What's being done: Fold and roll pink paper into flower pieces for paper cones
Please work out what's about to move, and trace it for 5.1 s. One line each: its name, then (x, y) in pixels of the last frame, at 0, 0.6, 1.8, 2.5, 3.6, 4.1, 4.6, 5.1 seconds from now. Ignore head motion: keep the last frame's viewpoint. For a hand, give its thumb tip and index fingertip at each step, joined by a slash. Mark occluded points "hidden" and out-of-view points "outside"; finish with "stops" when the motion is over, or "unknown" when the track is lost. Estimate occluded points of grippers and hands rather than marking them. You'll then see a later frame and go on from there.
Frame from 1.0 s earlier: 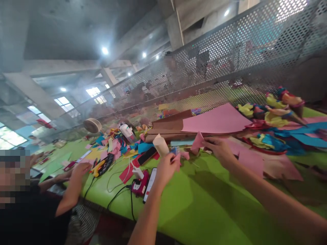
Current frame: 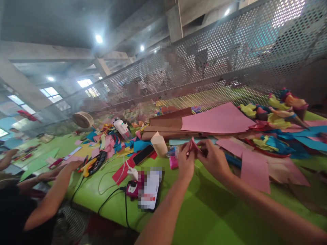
folded pink paper triangle: (191, 146) (193, 147) (192, 151) (194, 152) (194, 152) (198, 154) (194, 148) (192, 148)
folded pink paper triangle: (195, 146) (196, 147) (195, 153) (196, 154) (196, 154) (201, 155) (196, 148) (194, 148)
left hand: (193, 151)/(194, 141) (193, 148)/(196, 142) (195, 149)/(193, 144) (194, 148)/(194, 145) (190, 147)/(191, 146) (190, 149)/(191, 150) (187, 148)/(188, 150) (187, 148)/(189, 154)
right hand: (199, 152)/(198, 146) (197, 150)/(198, 145) (197, 146)/(197, 150) (197, 148)/(197, 148) (195, 149)/(199, 153) (197, 148)/(199, 152) (196, 149)/(201, 153) (195, 150)/(201, 157)

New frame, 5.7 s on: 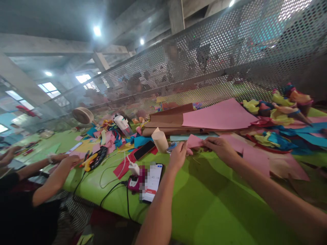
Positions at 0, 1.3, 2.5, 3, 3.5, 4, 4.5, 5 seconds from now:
folded pink paper triangle: (194, 142) (197, 144) hidden hidden (211, 158) (228, 162) (207, 157) (215, 172)
folded pink paper triangle: (196, 142) (199, 144) hidden hidden (237, 187) stops
right hand: (200, 141)/(204, 148) (199, 146)/(199, 146) (172, 179)/(173, 179) (167, 187)/(166, 187) unknown

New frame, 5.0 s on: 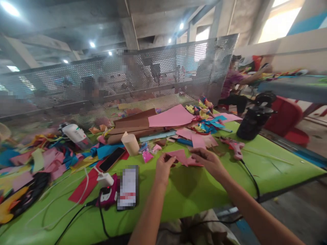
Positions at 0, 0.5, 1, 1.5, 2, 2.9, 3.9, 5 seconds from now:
folded pink paper triangle: (179, 157) (171, 155) (172, 158) (177, 171) (178, 176) stops
pink hot glue gun: (235, 146) (236, 147) (247, 147) (218, 172) (200, 183) (198, 180) (197, 181) (200, 180)
left hand: (178, 156)/(175, 156) (170, 155)/(168, 154) (173, 159)/(169, 159) (176, 172)/(172, 172) (178, 176)/(175, 176) stops
right hand: (194, 154)/(193, 153) (232, 151)/(240, 156) (243, 154)/(243, 155) (216, 186)/(210, 178) (197, 194)/(197, 194) (193, 190)/(196, 193) (192, 191)/(197, 195) (195, 188)/(202, 197)

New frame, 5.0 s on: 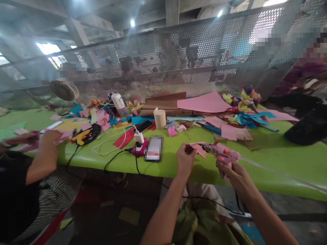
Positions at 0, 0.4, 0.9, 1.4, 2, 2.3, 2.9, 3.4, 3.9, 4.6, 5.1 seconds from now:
pink hot glue gun: (223, 154) (223, 154) (227, 154) (227, 154) (231, 155) (230, 154) (229, 154) (230, 154) (224, 154) (222, 155) (273, 146)
right hand: (214, 160)/(219, 171) (214, 161)/(220, 172) (217, 160)/(223, 172) (217, 160)/(221, 171) (220, 159)/(225, 172) (219, 160)/(223, 170) (218, 159)/(222, 171) (217, 159)/(222, 172) (212, 161)/(218, 172) (211, 161)/(214, 170) (260, 147)/(259, 154)

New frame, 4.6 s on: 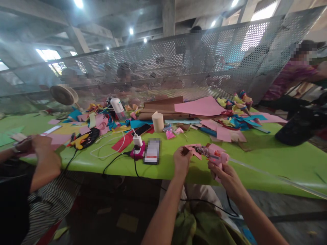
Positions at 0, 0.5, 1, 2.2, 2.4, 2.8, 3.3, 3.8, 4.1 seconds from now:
folded pink paper triangle: (195, 152) (193, 148) (192, 147) (191, 145) (191, 146) (193, 148) stops
folded pink paper triangle: hidden (213, 148) (213, 148) (211, 157) (203, 153) (197, 150) stops
pink hot glue gun: (216, 155) (262, 147) (272, 148) (273, 152) stops
left hand: (193, 150)/(192, 151) (191, 149)/(190, 147) (189, 146)/(189, 147) (186, 145)/(186, 146) (187, 146)/(187, 149) (188, 148)/(190, 148) stops
right hand: (207, 162)/(211, 172) (252, 148)/(252, 155) (266, 147)/(279, 158) (215, 159)/(214, 152) (206, 154)/(205, 155) (199, 148)/(198, 150) stops

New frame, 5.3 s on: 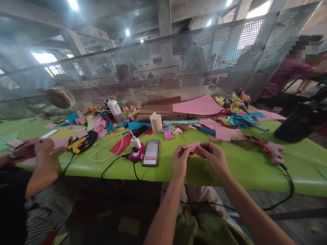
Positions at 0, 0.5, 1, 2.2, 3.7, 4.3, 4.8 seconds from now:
folded pink paper triangle: (193, 148) (193, 147) (193, 147) (190, 148) (199, 146) stops
left hand: (189, 148)/(190, 149) (190, 148)/(190, 149) (189, 148)/(190, 149) (182, 145)/(183, 149) (196, 144)/(197, 147) stops

